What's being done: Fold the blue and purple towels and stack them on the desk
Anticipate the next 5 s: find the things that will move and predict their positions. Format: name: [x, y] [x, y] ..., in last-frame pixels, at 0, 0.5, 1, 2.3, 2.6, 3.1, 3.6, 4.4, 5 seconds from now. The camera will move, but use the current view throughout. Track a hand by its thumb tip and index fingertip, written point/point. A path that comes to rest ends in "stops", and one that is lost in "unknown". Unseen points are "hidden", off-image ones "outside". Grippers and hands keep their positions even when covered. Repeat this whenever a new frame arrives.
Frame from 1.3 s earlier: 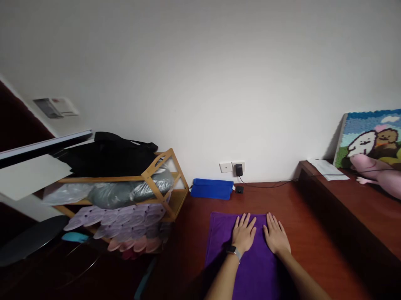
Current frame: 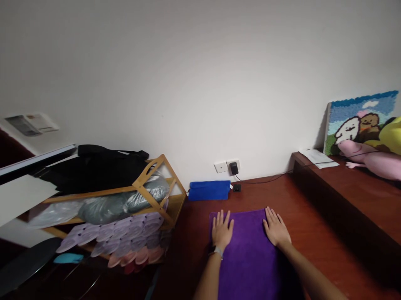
purple towel: [247, 255] [247, 259] [247, 258] [247, 261] [246, 262] [245, 264] [245, 266] [248, 269] [246, 265]
left hand: [233, 221]/[230, 211] [223, 218]/[220, 210] [261, 228]/[257, 215] [250, 263]/[248, 243] [246, 259]/[241, 242] [218, 268]/[213, 251] [269, 292]/[263, 266] outside/[220, 287] [269, 278]/[262, 256]
right hand: [264, 220]/[266, 209] [264, 220]/[267, 209] [265, 220]/[266, 209] [273, 255]/[274, 237] [273, 255]/[275, 237] [280, 282]/[281, 258] outside/[285, 272] [283, 280]/[284, 256] [281, 279]/[280, 255]

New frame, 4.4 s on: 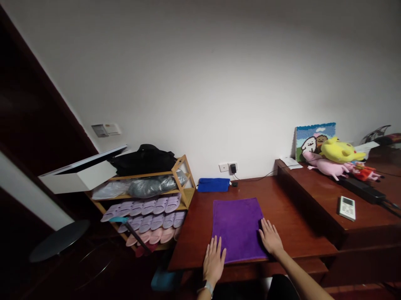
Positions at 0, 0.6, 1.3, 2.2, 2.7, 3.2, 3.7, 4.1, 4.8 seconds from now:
left hand: [225, 250]/[221, 237] [251, 229]/[248, 220] [217, 233]/[213, 223] [214, 228]/[213, 220] [243, 206]/[242, 199] [208, 214]/[206, 208] [204, 220]/[203, 214] [204, 220]/[203, 214] [230, 205]/[231, 201]
right hand: [260, 231]/[262, 222] [259, 233]/[261, 223] [258, 223]/[259, 216] [253, 205]/[255, 199] [253, 205]/[255, 199] [253, 206]/[255, 200] [253, 206]/[255, 200] [251, 205]/[253, 199] [250, 202]/[252, 197]

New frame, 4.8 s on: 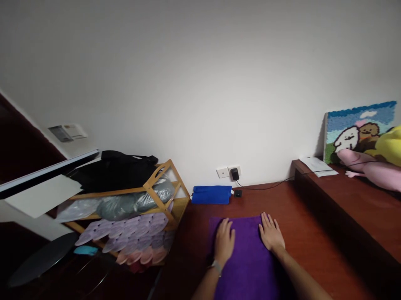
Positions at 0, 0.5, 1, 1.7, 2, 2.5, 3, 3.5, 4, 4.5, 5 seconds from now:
purple towel: [244, 258] [237, 257] [241, 270] [242, 270] [242, 271] [241, 273] [239, 275] [240, 271] stops
left hand: [231, 233]/[232, 224] [212, 235]/[208, 226] [199, 276]/[197, 259] [221, 262]/[220, 246] [246, 269]/[241, 249] [215, 292]/[209, 270] [243, 294]/[238, 267] outside/[214, 280] outside/[209, 286] outside/[243, 281] outside/[214, 284]
right hand: [260, 227]/[262, 216] [260, 227]/[262, 216] [262, 230]/[264, 218] [268, 259]/[270, 242] [268, 260]/[270, 243] [271, 279]/[272, 258] [275, 297]/[276, 271] [276, 296]/[277, 270] outside/[282, 291] outside/[282, 289] outside/[283, 290]

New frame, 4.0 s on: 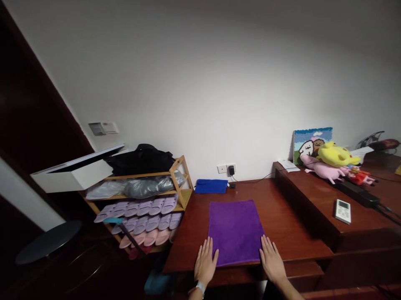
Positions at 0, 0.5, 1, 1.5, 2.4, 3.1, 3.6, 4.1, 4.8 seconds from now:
left hand: [218, 250]/[213, 238] [238, 246]/[236, 233] [221, 248]/[216, 237] [205, 252]/[203, 239] [225, 230]/[225, 222] [214, 225]/[211, 217] [213, 227]/[210, 218] [239, 211]/[237, 204] [218, 208]/[215, 202]
right hand: [260, 251]/[261, 238] [261, 250]/[260, 237] [262, 251]/[261, 238] [259, 233]/[260, 224] [254, 223]/[255, 215] [254, 220]/[256, 213] [248, 208]/[250, 202] stops

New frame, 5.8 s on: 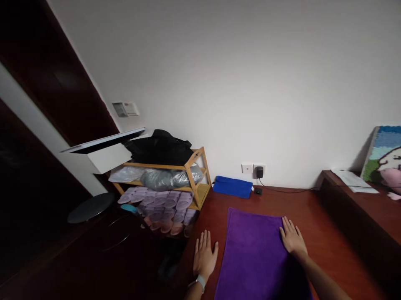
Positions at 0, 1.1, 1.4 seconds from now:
left hand: [215, 243]/[208, 231] [214, 241]/[208, 230] [242, 236]/[239, 225]
right hand: [280, 229]/[283, 219] [286, 249]/[287, 236] [287, 247]/[287, 234]

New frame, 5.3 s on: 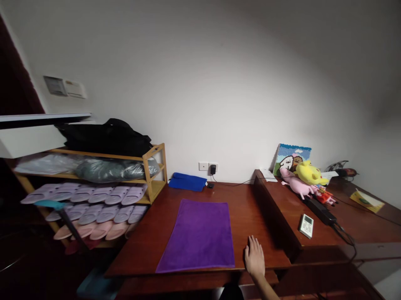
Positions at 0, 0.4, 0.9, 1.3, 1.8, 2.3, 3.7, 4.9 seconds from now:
right hand: [248, 247]/[250, 237] [247, 247]/[250, 237] [248, 247]/[250, 238] [248, 250]/[251, 240] [231, 222]/[230, 217] [224, 211]/[226, 205] stops

